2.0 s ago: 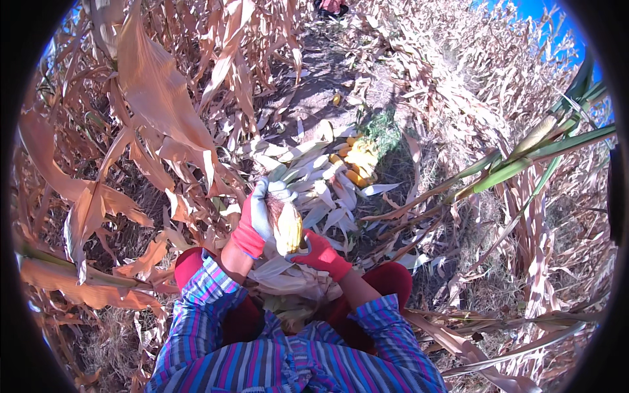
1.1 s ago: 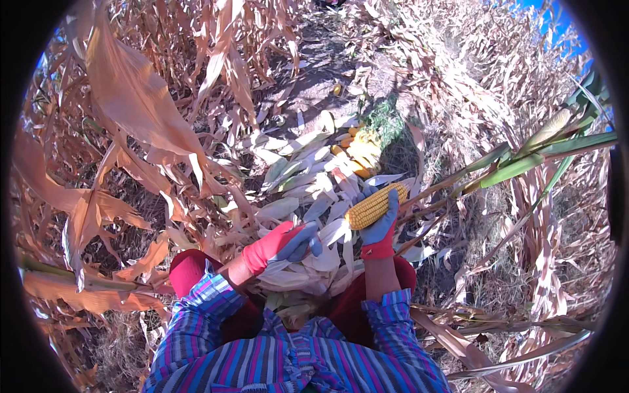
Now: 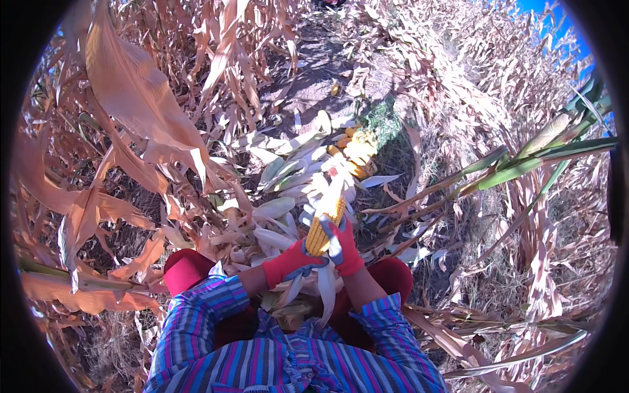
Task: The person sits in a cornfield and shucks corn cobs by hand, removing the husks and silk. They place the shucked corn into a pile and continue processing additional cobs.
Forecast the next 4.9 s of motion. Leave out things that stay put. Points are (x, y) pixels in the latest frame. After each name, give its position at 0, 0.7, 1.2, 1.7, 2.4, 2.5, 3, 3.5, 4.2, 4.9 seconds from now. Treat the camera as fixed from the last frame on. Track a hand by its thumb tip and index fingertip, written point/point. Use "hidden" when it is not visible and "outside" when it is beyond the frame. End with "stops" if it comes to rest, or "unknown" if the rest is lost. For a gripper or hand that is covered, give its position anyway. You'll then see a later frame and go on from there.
large yellow corn cob: (326, 216) (324, 218) (322, 218) (336, 212) (304, 215) (278, 266) (362, 216) (322, 241) (361, 152) (361, 152)
small corn cob: hidden hidden hidden hidden hidden hidden hidden hidden (318, 163) (338, 165)
left hand: (328, 261)/(326, 247) (322, 265)/(327, 268) (322, 266)/(330, 268) (321, 254)/(320, 234) (325, 276)/(329, 262) (326, 281)/(331, 267) (326, 317)/(343, 298) (295, 254)/(307, 212) (261, 236)/(259, 195) (264, 241)/(264, 207)
right hand: (325, 219)/(324, 207) (337, 216)/(305, 217) (331, 215)/(305, 218) (328, 213)/(326, 206) (297, 258)/(302, 217) (298, 286)/(286, 244) (366, 201)/(357, 203) (319, 228)/(316, 231) (277, 218)/(287, 201) (323, 195)/(335, 189)

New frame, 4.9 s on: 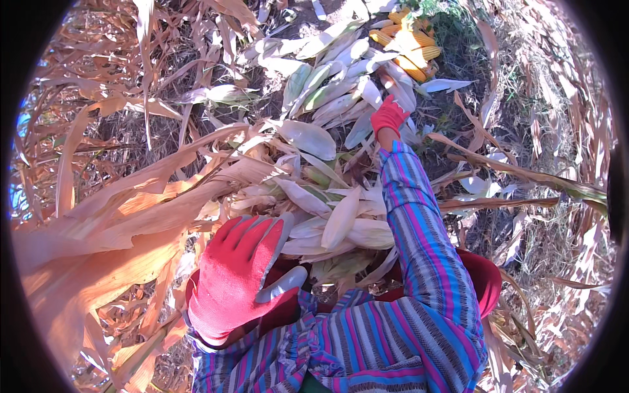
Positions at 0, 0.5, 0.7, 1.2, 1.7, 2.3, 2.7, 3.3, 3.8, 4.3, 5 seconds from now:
small corn cob: (399, 88) outside hidden outside outside (335, 381) outside (309, 380) (342, 374) (379, 315) (322, 356)
left hand: (291, 274)/(278, 221) (308, 254)/(292, 194) (320, 229)/(303, 167) (310, 290)/(336, 225) (334, 238)/(334, 205) (365, 247)/(355, 206) (328, 224)/(330, 206) (307, 218)/(315, 198) (313, 220)/(324, 196) (328, 273)/(338, 262) (354, 219)/(355, 193)
right hand: (370, 107)/(385, 97) (344, 106)/(341, 112) (380, 177)/(369, 192) (444, 160)/(420, 176) (375, 198)/(363, 188) (397, 199)/(377, 182) (349, 244)/(329, 210) (386, 228)/(328, 205) (393, 199)/(358, 176) (399, 158)/(375, 156) (384, 192)/(353, 194)

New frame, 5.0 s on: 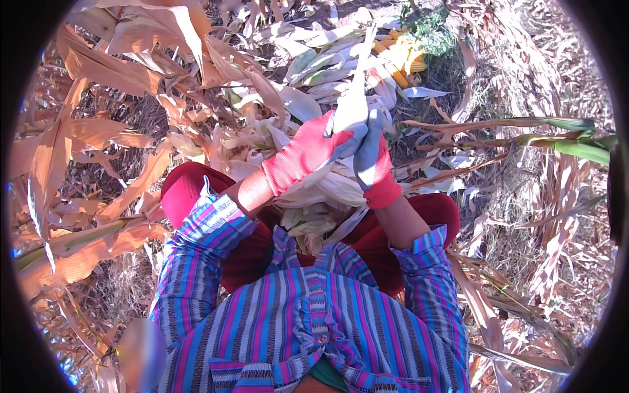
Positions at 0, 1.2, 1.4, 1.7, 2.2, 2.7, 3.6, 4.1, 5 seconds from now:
small corn cob: (351, 116) (341, 125) (344, 130) (346, 131) (338, 132) (340, 154) (342, 143) (339, 139) (321, 131)
left hand: (348, 129)/(350, 115) (321, 107)/(328, 102) (324, 107)/(332, 107) (327, 99)/(335, 99) (323, 101)/(326, 95) (329, 129)/(335, 140) (321, 99)/(323, 114) (322, 94)/(326, 98) (317, 121)/(321, 112)
right hand: (373, 115)/(347, 118) (331, 153)/(347, 118) (352, 151)/(332, 139) (367, 139)/(337, 144) (356, 130)/(328, 137) (378, 158)/(327, 157) (359, 128)/(331, 161) (359, 127)/(327, 145) (346, 127)/(335, 111)

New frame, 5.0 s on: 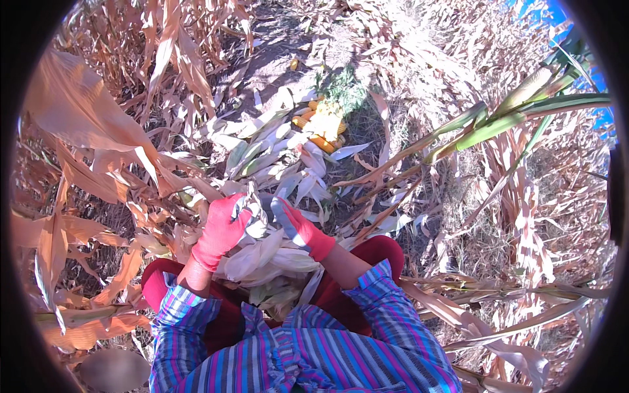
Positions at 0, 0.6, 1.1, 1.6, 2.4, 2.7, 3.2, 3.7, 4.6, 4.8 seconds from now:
small corn cob: (255, 216) (277, 217) (254, 217) (269, 214) (299, 205) (297, 199) (291, 208) (261, 208) (248, 222) (244, 227)
bunch of corn husk with silk: hidden hidden hidden hidden hidden hidden hidden (236, 165) (221, 158) (211, 150)
left hand: (248, 210)/(250, 202) (269, 219)/(269, 214) (235, 183)/(245, 183) (216, 176)/(226, 181) (297, 228)/(284, 190) (293, 227)/(277, 193) (298, 227)/(295, 210) (243, 184)/(255, 187) (203, 169)/(222, 175) (199, 168)/(215, 176)
right hand: (273, 208)/(264, 196) (292, 193)/(286, 194) (288, 197)/(283, 195) (334, 169)/(327, 184) (336, 171)/(332, 177) (333, 168)/(334, 187) (318, 184)/(320, 209) (300, 191)/(302, 176) (248, 236)/(247, 233) (249, 226)/(235, 231)

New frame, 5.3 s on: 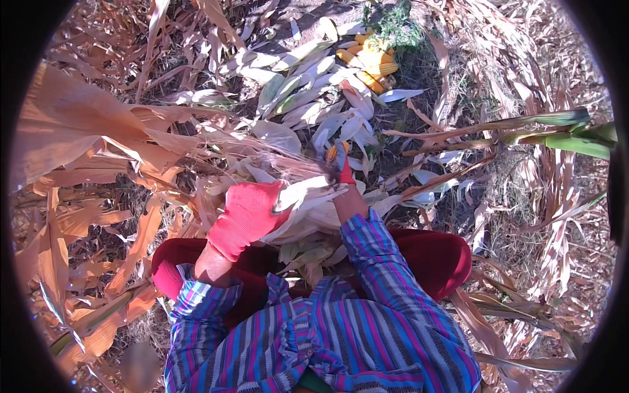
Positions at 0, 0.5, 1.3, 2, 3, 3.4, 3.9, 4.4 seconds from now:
small corn cob: (337, 152) (362, 127) (393, 97) stops
orange-yellow corn cob: hidden hidden (358, 119) (318, 169) (318, 152) (313, 152) (317, 165) (242, 138)
left hand: (290, 212)/(280, 183) (299, 233)/(299, 196) (305, 237)/(312, 192) (285, 198)/(286, 163) (309, 193)/(293, 149) (302, 192)/(284, 148) (307, 188)/(327, 171) (224, 123)/(247, 122)
right hand: (339, 140)/(328, 144) (382, 102)/(379, 106) (354, 134)/(362, 128) (363, 183)/(361, 161) (346, 141)/(337, 132) (344, 144)/(337, 137) (359, 148)/(349, 142) (322, 220)/(317, 208)

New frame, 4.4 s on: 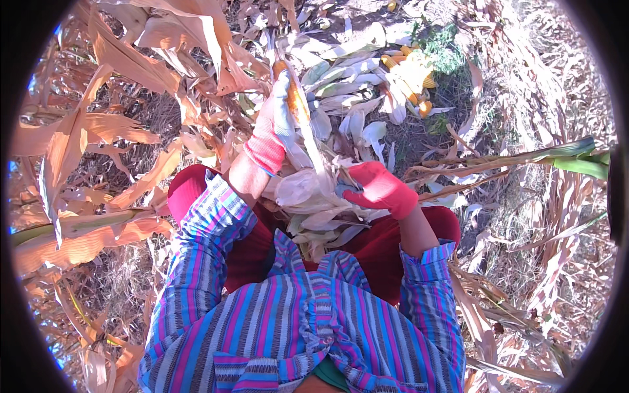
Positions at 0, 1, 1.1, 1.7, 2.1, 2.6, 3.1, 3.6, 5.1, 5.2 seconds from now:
orange-yellow corn cob: (291, 96) (349, 127) (349, 126) (335, 139) (334, 157) (345, 116) (379, 131) (465, 133) (365, 156) (366, 153)
bunch of corn husk with silk: hidden hidden hidden hidden hidden hidden (337, 132) (323, 151) (351, 191) hidden
left hand: (280, 77)/(298, 84) (346, 128)/(351, 126) (346, 129)/(350, 126) (327, 112)/(331, 111) (336, 119)/(336, 126) (324, 101)/(339, 111) (337, 125)/(346, 134) (312, 151)/(319, 131) (340, 218)/(360, 188) (335, 207)/(354, 174)
right hand: (345, 190)/(343, 178) (350, 150)/(346, 136) (349, 151)/(346, 137) (348, 162)/(349, 144) (362, 185)/(349, 153) (382, 135)/(376, 116) (415, 115)/(390, 110) (491, 144)/(471, 126) (365, 139)/(357, 142) (367, 137)/(360, 140)

